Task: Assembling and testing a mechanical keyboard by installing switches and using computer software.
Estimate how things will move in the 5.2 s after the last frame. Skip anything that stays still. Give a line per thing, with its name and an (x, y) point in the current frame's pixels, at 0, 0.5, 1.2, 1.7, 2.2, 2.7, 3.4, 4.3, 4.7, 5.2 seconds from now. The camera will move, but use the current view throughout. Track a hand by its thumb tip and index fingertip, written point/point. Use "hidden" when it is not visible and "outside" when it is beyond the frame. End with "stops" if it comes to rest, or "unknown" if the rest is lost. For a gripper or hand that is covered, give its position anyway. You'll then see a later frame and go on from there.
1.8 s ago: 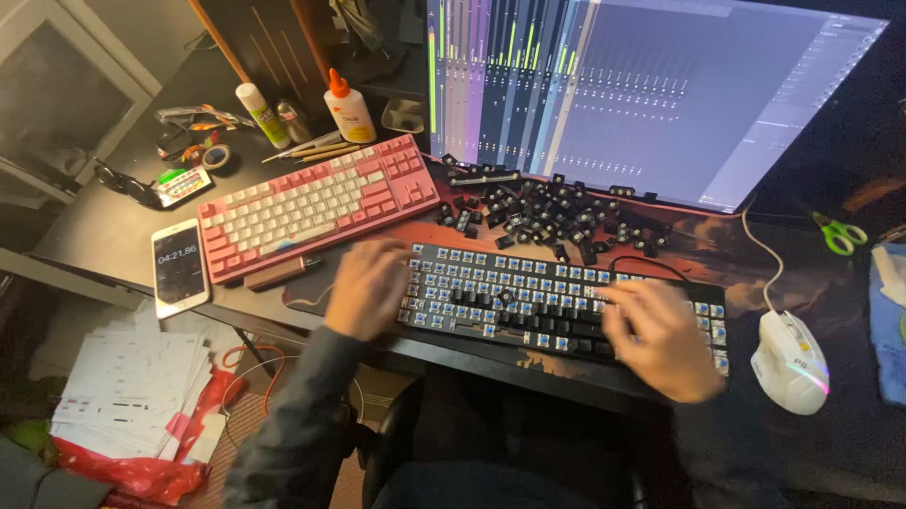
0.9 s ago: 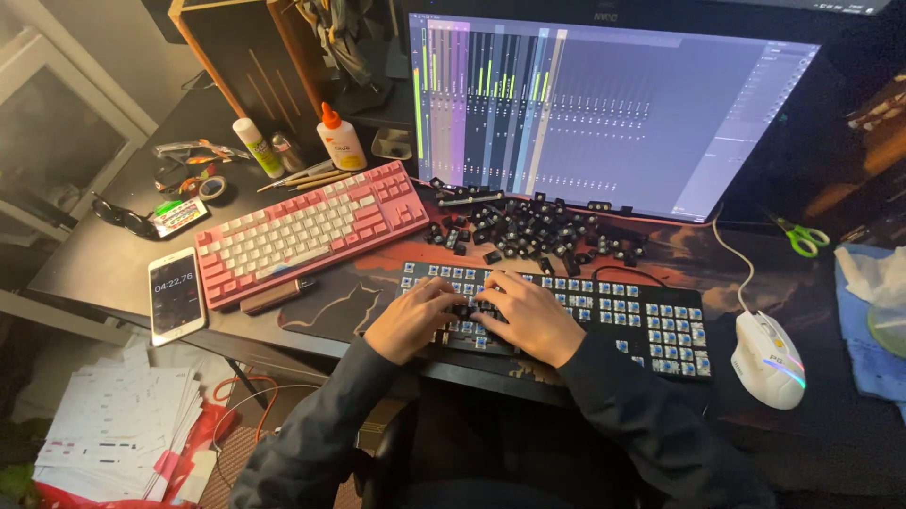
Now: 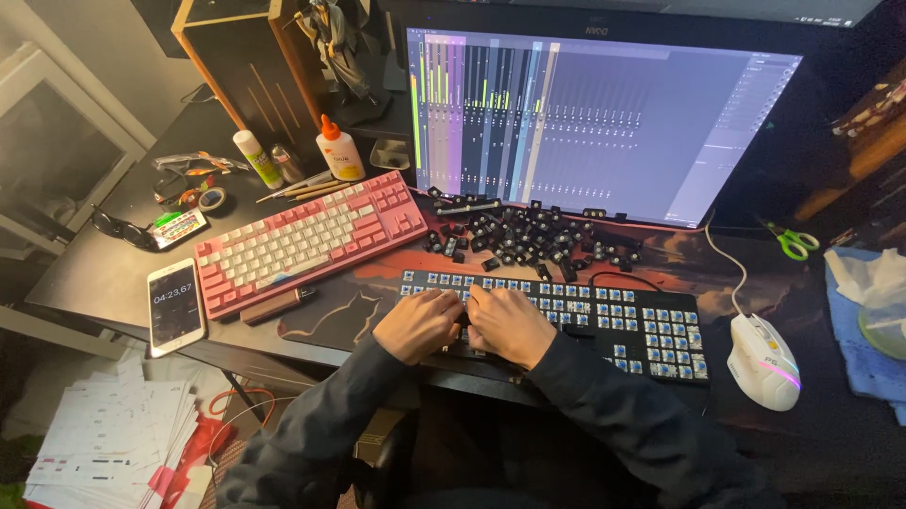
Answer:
white wired gaming mouse: (764, 362) (764, 362) (764, 362) (761, 351) (766, 357) (763, 355) (750, 351) (756, 351) stops
left hand: (460, 325)/(452, 315) (457, 327)/(449, 316) (460, 277)/(458, 260) (457, 324)/(453, 309) (446, 325)/(441, 313) (451, 306)/(451, 295) (367, 271)/(372, 237) (289, 284)/(280, 270) (276, 289)/(268, 276) (268, 292)/(265, 281)
right hand: (470, 327)/(479, 310) (469, 329)/(477, 311) (577, 288)/(575, 253) (742, 348)/(749, 311) (747, 353)/(755, 322) (747, 355)/(751, 321) (731, 354)/(734, 323) (741, 351)/(748, 321) (741, 352)/(763, 324) (741, 354)/(771, 329)

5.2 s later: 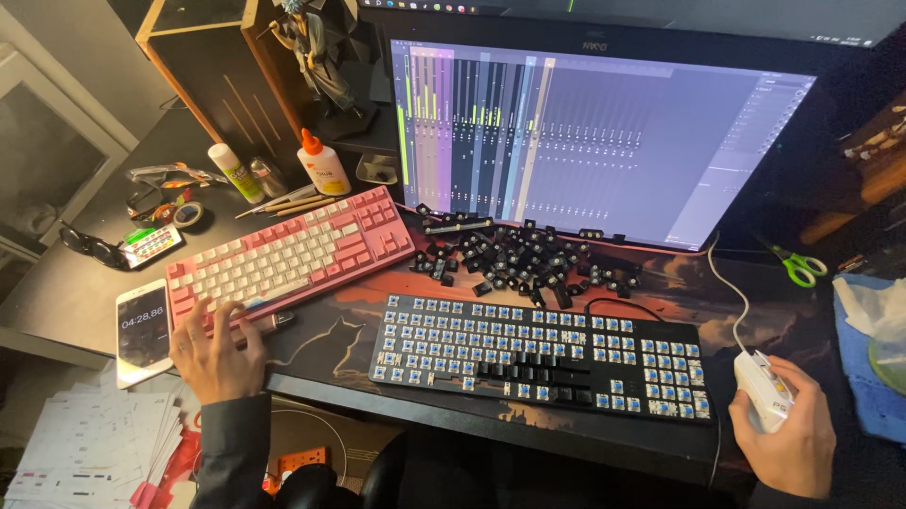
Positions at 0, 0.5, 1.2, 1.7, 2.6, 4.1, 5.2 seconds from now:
right hand: (745, 394)/(777, 369) (744, 393)/(762, 365) (748, 391)/(755, 361) (752, 391)/(761, 361) (753, 391)/(766, 361) (745, 390)/(753, 358) (748, 388)/(754, 361)

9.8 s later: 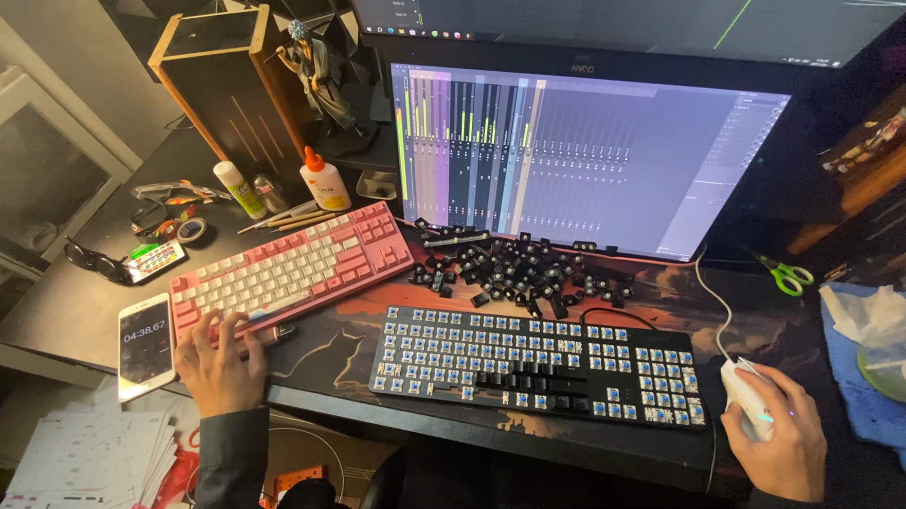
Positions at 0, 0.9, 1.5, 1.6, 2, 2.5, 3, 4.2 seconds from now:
right hand: (740, 404)/(741, 372) (739, 401)/(740, 370) (738, 400)/(741, 368) (733, 399)/(736, 367) (731, 399)/(733, 368) (741, 397)/(758, 361) (747, 397)/(770, 363) (738, 396)/(744, 363)

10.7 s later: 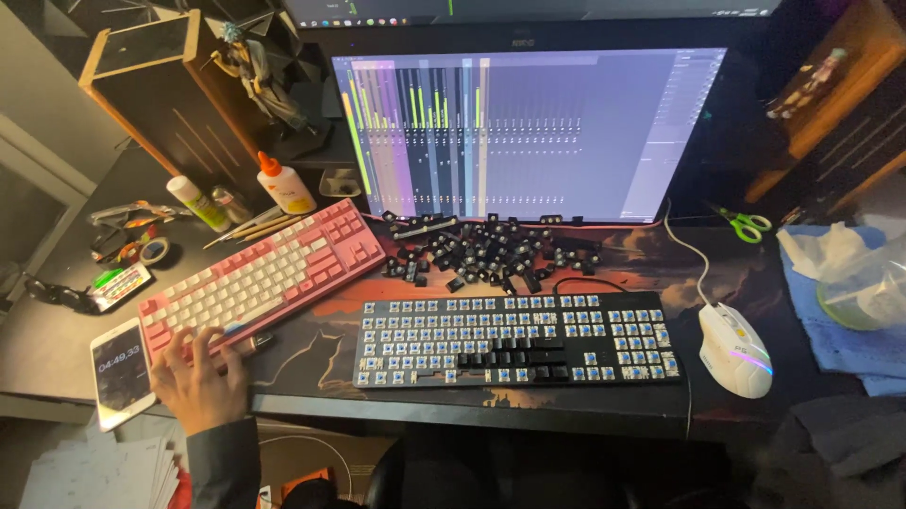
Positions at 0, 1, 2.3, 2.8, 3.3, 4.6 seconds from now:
left hand: (222, 346)/(221, 336) (223, 347)/(219, 337) (222, 348)/(218, 336) (222, 347)/(218, 337) (222, 346)/(219, 335) (471, 366)/(471, 350)

